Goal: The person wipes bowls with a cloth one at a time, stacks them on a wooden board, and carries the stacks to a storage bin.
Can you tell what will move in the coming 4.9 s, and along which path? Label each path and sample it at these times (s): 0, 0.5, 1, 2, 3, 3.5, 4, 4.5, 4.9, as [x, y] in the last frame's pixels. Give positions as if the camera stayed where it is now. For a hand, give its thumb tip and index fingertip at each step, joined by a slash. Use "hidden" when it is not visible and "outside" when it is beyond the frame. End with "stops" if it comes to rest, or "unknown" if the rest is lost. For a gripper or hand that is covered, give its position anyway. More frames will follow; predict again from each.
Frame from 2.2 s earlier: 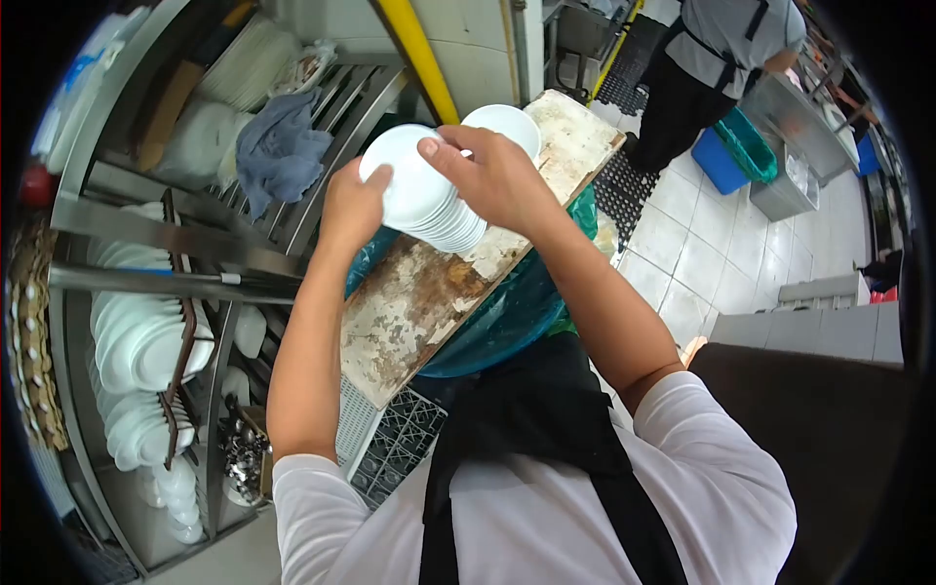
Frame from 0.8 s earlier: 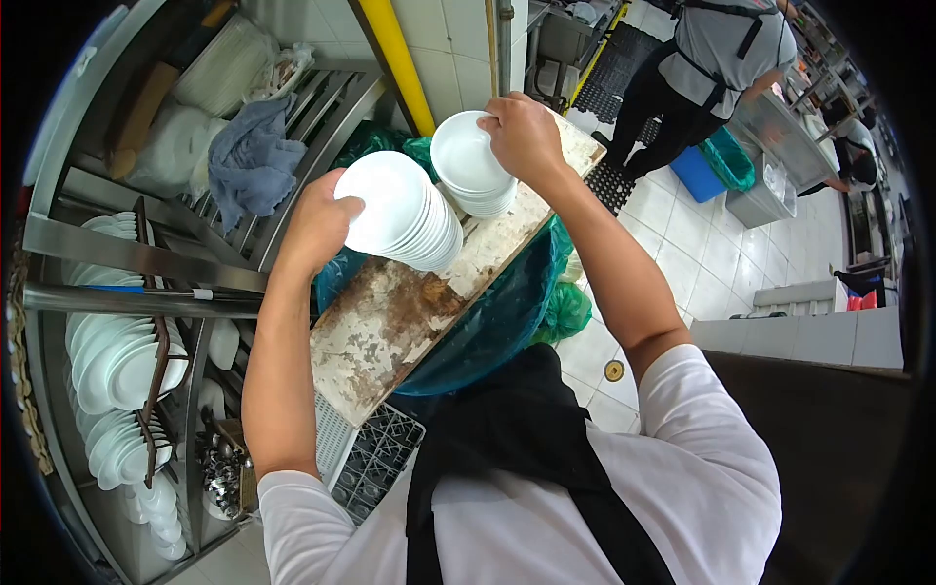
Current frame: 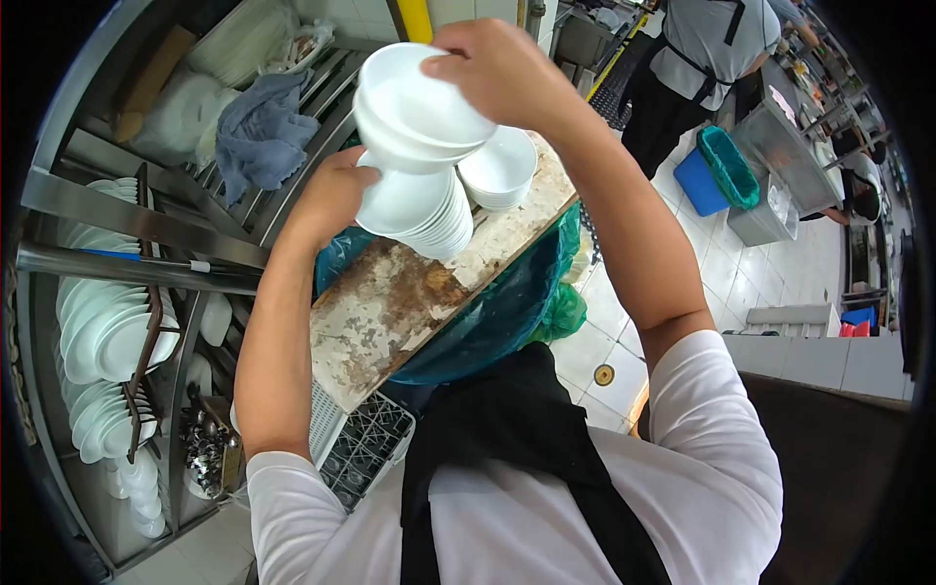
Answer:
tall stack of white bowls: [418, 208] [403, 192] [399, 197] [363, 449] [399, 460] [399, 457] [435, 437] [554, 432] [682, 469]
short stack of deep white bowls: [499, 168] [499, 168] [499, 168] [499, 168] [525, 165] [544, 214] [610, 495] [663, 530] [750, 501]
few nested white bowls: [423, 108] [382, 177] hidden hidden hidden hidden hidden hidden hidden
left hand: [380, 164]/[389, 159] [367, 143]/[385, 155] [399, 149]/[405, 145] [402, 337]/[409, 337] [443, 367]/[442, 375] [449, 367]/[453, 372] [513, 404]/[509, 408] [627, 435]/[620, 437] [712, 469]/[706, 468]
right hand: [433, 63]/[442, 57] [443, 152]/[452, 136] [480, 212]/[472, 213] [404, 377]/[390, 346] [549, 167]/[523, 156] [571, 224]/[543, 203] [622, 457]/[601, 433] [678, 503]/[666, 481] [746, 500]/[752, 475]

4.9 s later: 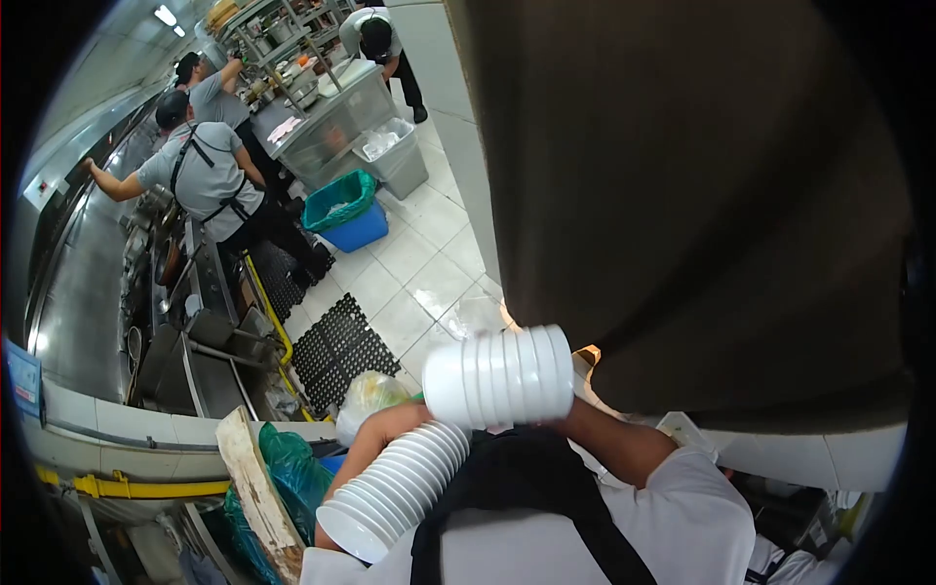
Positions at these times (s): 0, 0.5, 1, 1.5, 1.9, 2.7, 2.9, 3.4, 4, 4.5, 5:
tall stack of white bowls: [395, 490] [432, 334] [484, 222] [585, 149] [657, 95] [681, 79] [678, 75] [684, 73] [705, 68] [698, 95] [679, 135]
short stack of deep white bowls: [499, 377] [510, 129] [733, 128] [817, 160] [789, 164] [754, 110] [732, 79] [713, 60] [711, 74] [709, 85] [680, 100]
left hand: [447, 425]/[460, 419] [494, 292]/[511, 295] [549, 211]/[561, 220] [629, 152]/[631, 163] [674, 100]/[679, 109] [702, 87]/[702, 95] [696, 81]/[697, 89] [693, 75]/[694, 80] [707, 67]/[708, 71] [704, 94]/[704, 101] [686, 131]/[687, 136]
right hand: [508, 374]/[478, 358] [539, 144]/[518, 127] [748, 144]/[737, 121] [821, 172]/[823, 161] [791, 175]/[797, 171] [746, 117]/[750, 119] [738, 88]/[732, 88] [713, 68]/[706, 64] unknown

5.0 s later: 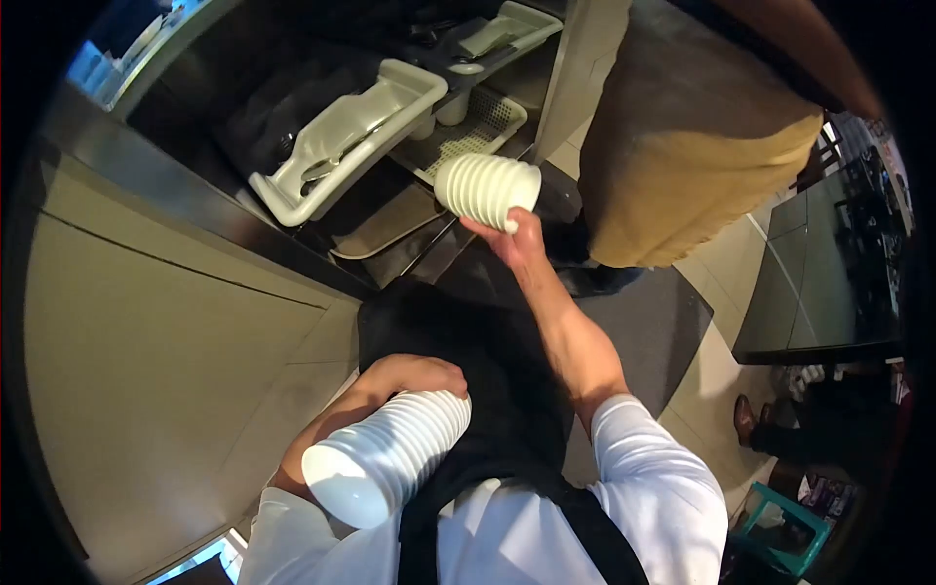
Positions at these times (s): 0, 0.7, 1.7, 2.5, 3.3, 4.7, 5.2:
tall stack of white bowls: [386, 453] [425, 389] [436, 359] [491, 157] [488, 117] [500, 105] [462, 135]
short stack of deep white bowls: [487, 190] [430, 154] [423, 145] [423, 145] hidden hidden hidden
left hand: [447, 403]/[463, 397] [465, 342]/[474, 341] [424, 309]/[443, 307] [481, 184]/[457, 142] [442, 117]/[458, 109] [484, 111]/[486, 108] [455, 142]/[452, 131]
right hand: [505, 206]/[489, 178] [435, 138]/[432, 138] [477, 299]/[455, 304] [477, 103]/[466, 118] [476, 92]/[463, 107] [518, 80]/[498, 76] [481, 107]/[465, 113]

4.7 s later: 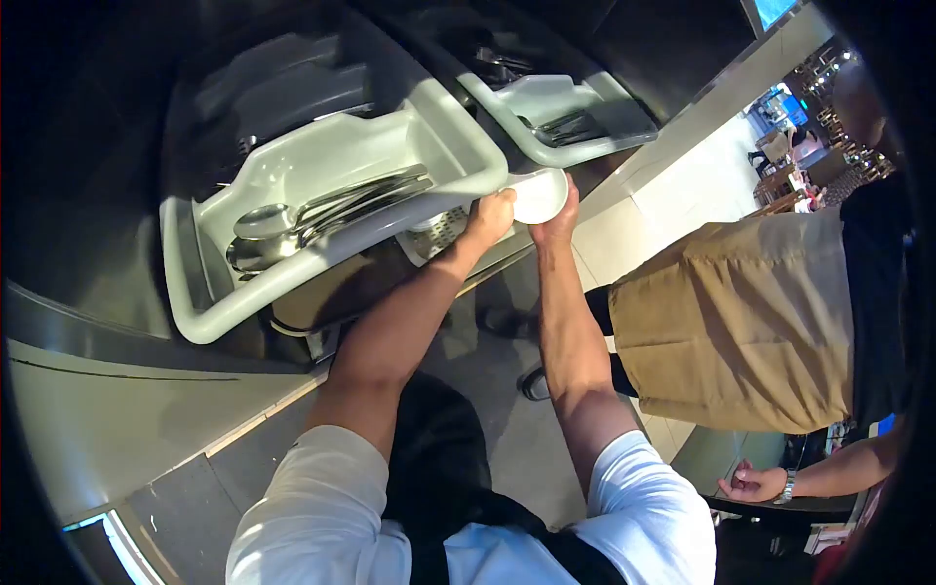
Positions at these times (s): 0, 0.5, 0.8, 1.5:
tall stack of white bowls: [535, 196] [474, 217] [460, 217] [455, 246]
left hand: [509, 190]/[512, 185] [460, 220]/[462, 201] [450, 204]/[454, 207] [461, 300]/[434, 264]
right hand: [570, 175]/[549, 158] [510, 188]/[486, 185] [487, 183]/[470, 190] [466, 440]/[472, 423]

